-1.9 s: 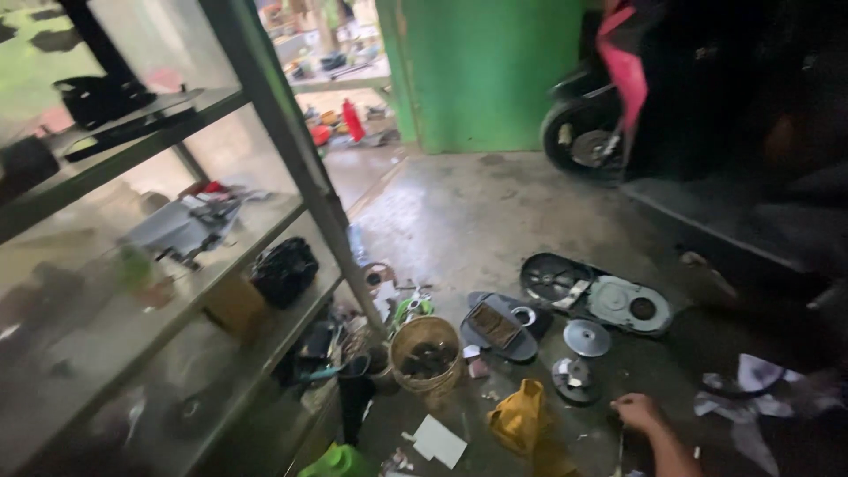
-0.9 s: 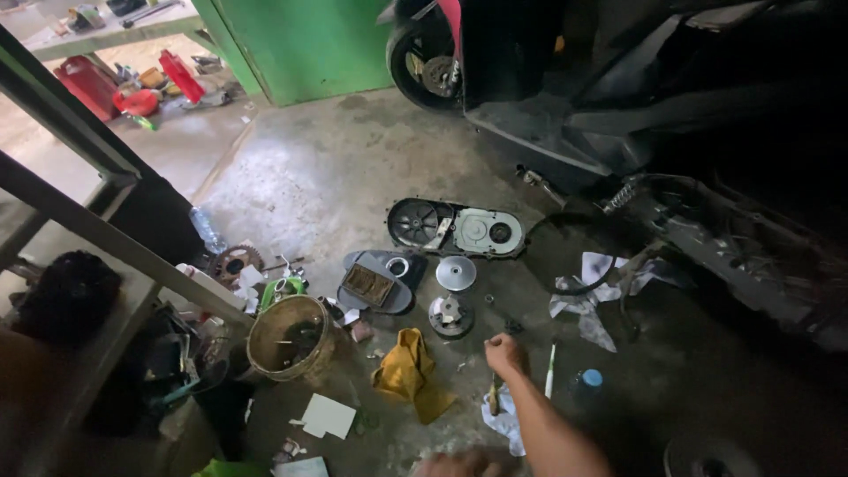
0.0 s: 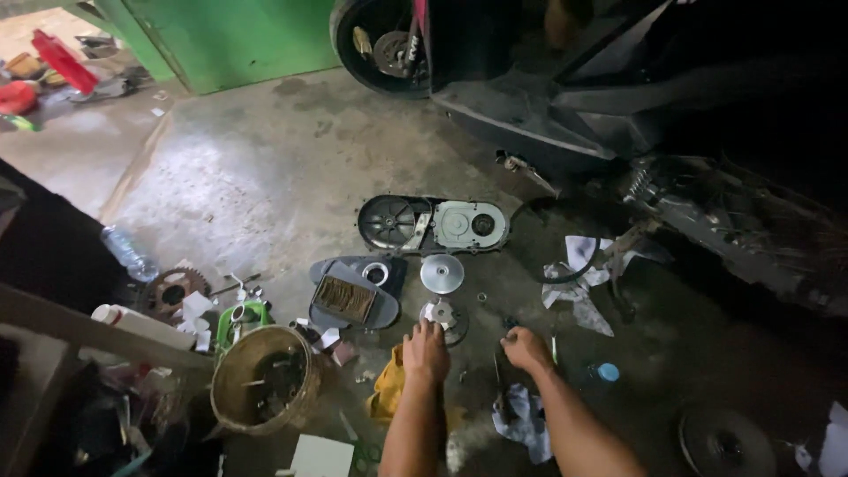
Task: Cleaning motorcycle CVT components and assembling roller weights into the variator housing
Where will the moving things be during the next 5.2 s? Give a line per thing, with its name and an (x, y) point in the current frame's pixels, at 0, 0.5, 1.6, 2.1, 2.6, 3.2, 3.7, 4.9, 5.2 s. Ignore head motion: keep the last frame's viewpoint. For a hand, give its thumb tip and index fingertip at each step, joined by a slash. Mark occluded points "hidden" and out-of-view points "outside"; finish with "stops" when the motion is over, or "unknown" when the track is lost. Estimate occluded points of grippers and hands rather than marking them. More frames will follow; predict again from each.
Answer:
metal variator ramp plate: (440, 315) (440, 315) hidden (440, 315) (442, 324) (444, 318) (455, 325) stops
left hand: (438, 344)/(436, 328) (451, 337)/(439, 314) (450, 321)/(434, 299) (448, 327)/(428, 298) (441, 303)/(431, 316) (427, 328)/(425, 313) (451, 308)/(457, 325) (444, 313)/(456, 329) (446, 318)/(462, 335)
right hand: (503, 343)/(508, 340) (494, 346)/(499, 351) (477, 330)/(477, 331) (476, 331)/(474, 330) (441, 336)/(440, 322) (457, 331)/(463, 306) (446, 340)/(453, 314) (448, 331)/(458, 309) (451, 341)/(454, 325)

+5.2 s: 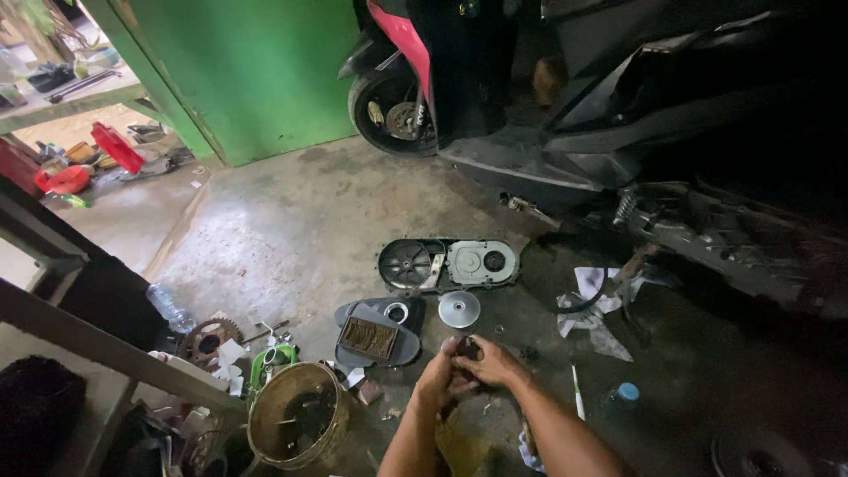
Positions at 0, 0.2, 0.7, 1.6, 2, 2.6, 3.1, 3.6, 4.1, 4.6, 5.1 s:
left hand: (454, 341)/(470, 357) (452, 342)/(470, 359) (455, 347)/(464, 366) (444, 348)/(447, 342) (446, 356)/(447, 350) (455, 367)/(447, 340) (450, 356)/(449, 350) (449, 358)/(447, 348) (443, 348)/(454, 353) (453, 332)/(451, 339) (426, 333)/(430, 332)
right hand: (459, 362)/(461, 348) (459, 364)/(470, 339) (460, 365)/(477, 347) (486, 352)/(481, 344) (481, 351)/(485, 351) (481, 365)/(481, 350) (482, 358)/(483, 349) (483, 363)/(480, 354) (472, 355)/(466, 350) (474, 360)/(474, 351) (468, 359)/(474, 351)

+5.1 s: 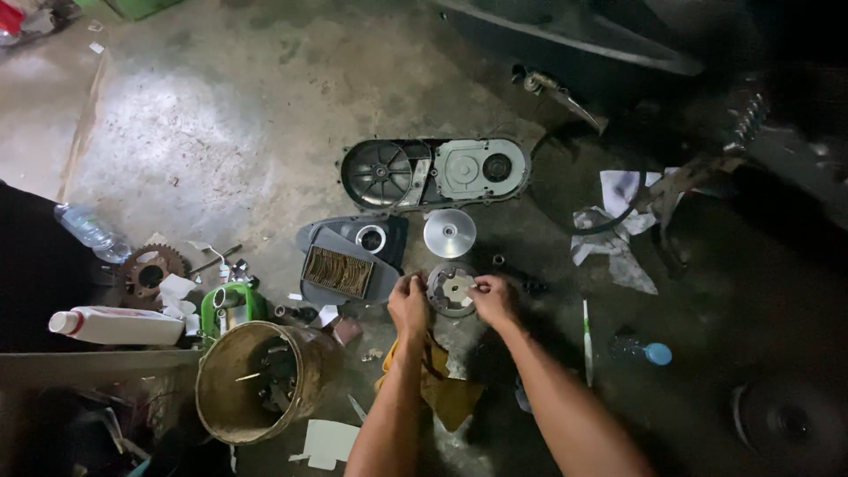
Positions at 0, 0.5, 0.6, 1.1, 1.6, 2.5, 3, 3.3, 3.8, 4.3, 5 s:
smooth silver variator pulley: (449, 233) (449, 233) (454, 230) (454, 230) (504, 213) (528, 241) stops
finned metal drive face: hidden hidden hidden hidden (456, 228) (451, 231) (456, 231) (436, 230) (405, 304) (402, 319) (362, 354)
yellow cloth: (436, 378) (436, 378) (436, 378) (436, 378) (436, 378) (436, 378) (425, 363) (424, 360) (415, 333) (418, 330) (414, 354)
left hand: (415, 279)/(420, 274) (415, 274)/(418, 268) (416, 277)/(417, 269) (418, 278)/(421, 271) (417, 279)/(421, 271) (416, 280)/(417, 275) (405, 324)/(392, 337) (398, 326)/(403, 334) (347, 321)/(356, 315) (356, 330)/(361, 315) (320, 358)/(339, 337)
right hand: (467, 293)/(474, 281) (448, 245)/(469, 219) (434, 248)/(460, 213) (435, 252)/(459, 212) (477, 223)/(515, 201) (440, 242)/(466, 211) (436, 246)/(461, 212) (417, 248)/(444, 207) (400, 345)/(402, 277) (396, 370)/(406, 297) (389, 365)/(379, 306)

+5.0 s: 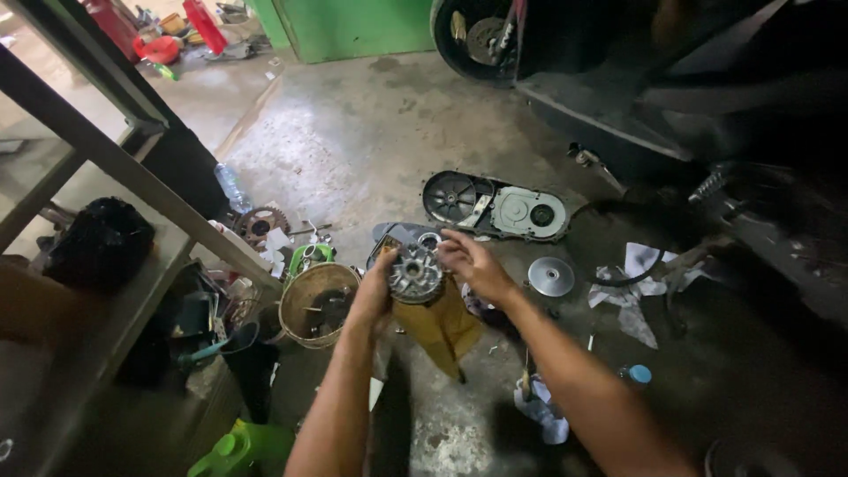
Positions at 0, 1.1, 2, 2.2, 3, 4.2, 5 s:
finned metal drive face: (415, 274) (384, 276) (404, 315) (397, 316) (390, 321) (373, 318) (394, 332)
yellow cloth: (439, 327) (464, 330) (417, 312) (408, 313) (405, 319) (380, 330) (406, 332)
left hand: (398, 246)/(408, 250) (383, 275)/(370, 265) (406, 294)/(423, 298) (391, 293)/(416, 295) (380, 305)/(402, 293) (341, 310)/(373, 290) (373, 314)/(397, 303)
right hand: (441, 258)/(442, 230) (513, 303)/(509, 302) (432, 305)/(431, 305) (422, 318)/(426, 309) (397, 341)/(399, 314) (360, 359)/(361, 321) (404, 334)/(411, 306)

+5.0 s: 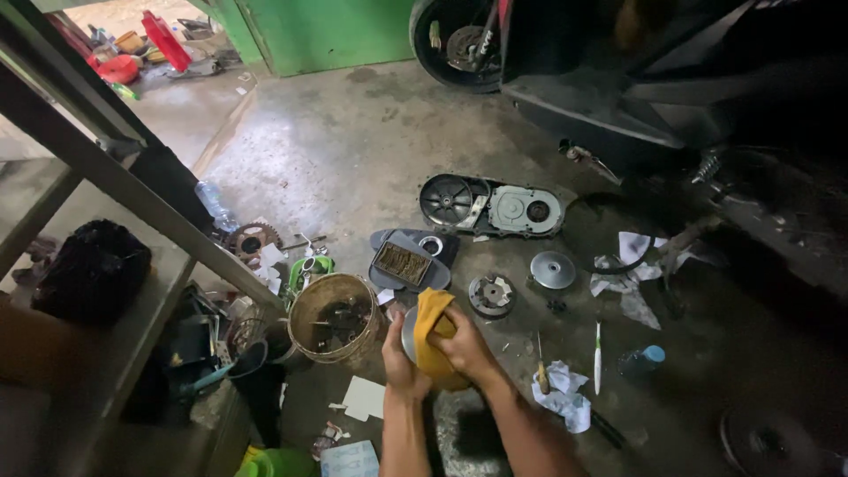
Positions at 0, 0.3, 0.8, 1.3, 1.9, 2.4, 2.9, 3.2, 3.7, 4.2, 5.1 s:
finned metal drive face: (417, 335) (414, 336) (402, 325) (412, 325) (424, 324) (424, 323) (433, 327) (438, 329) (426, 330) (424, 329) (446, 318)
yellow cloth: (436, 333) (433, 328) (424, 326) (433, 324) (457, 331) (449, 339) (464, 337) (463, 341) (458, 332) (455, 340) (459, 346)
left hand: (399, 318)/(422, 304) (392, 318)/(411, 296) (372, 310)/(401, 294) (424, 316)/(438, 306) (410, 314)/(417, 298) (412, 324)/(432, 307) (441, 321)/(446, 301) (409, 315)/(417, 300) (390, 319)/(416, 296) (394, 316)/(421, 293) (424, 312)/(430, 288)
right hand: (428, 336)/(431, 308) (441, 329)/(435, 303) (411, 356)/(408, 317) (423, 331)/(427, 303) (421, 362)/(421, 348) (424, 351)/(425, 327) (463, 326)/(459, 329) (459, 322)/(459, 319) (453, 314)/(458, 315) (453, 320)/(453, 299) (467, 326)/(454, 316)

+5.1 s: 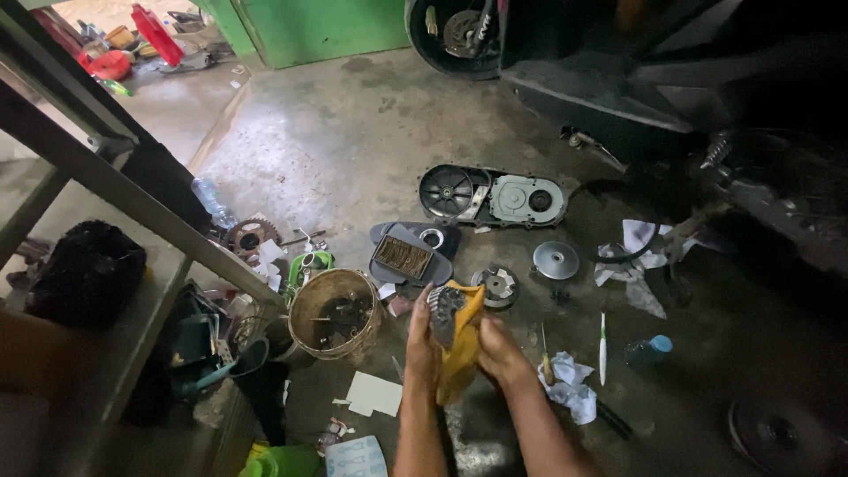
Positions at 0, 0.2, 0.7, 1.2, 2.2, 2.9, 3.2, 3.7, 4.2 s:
finned metal drive face: (447, 313) (461, 316) (451, 315) (407, 302) (409, 306) (416, 316) (420, 312) (422, 305) (421, 297)
yellow cloth: (461, 341) (459, 348) (470, 344) (465, 328) (437, 335) (447, 343) (451, 346) (453, 354) (450, 346)
left hand: (425, 307)/(430, 283) (469, 342)/(438, 281) (463, 338)/(443, 279) (418, 301)/(417, 272) (380, 301)/(399, 283) (379, 298)/(413, 291) (390, 300)/(419, 290) (410, 304)/(402, 289) (409, 295)/(400, 280)
right hand: (468, 320)/(455, 310) (470, 315)/(455, 316) (459, 330)/(451, 323) (478, 308)/(474, 286) (441, 331)/(440, 330) (460, 358)/(444, 326) (449, 352)/(448, 338) (441, 348)/(444, 338) (442, 337)/(445, 314)

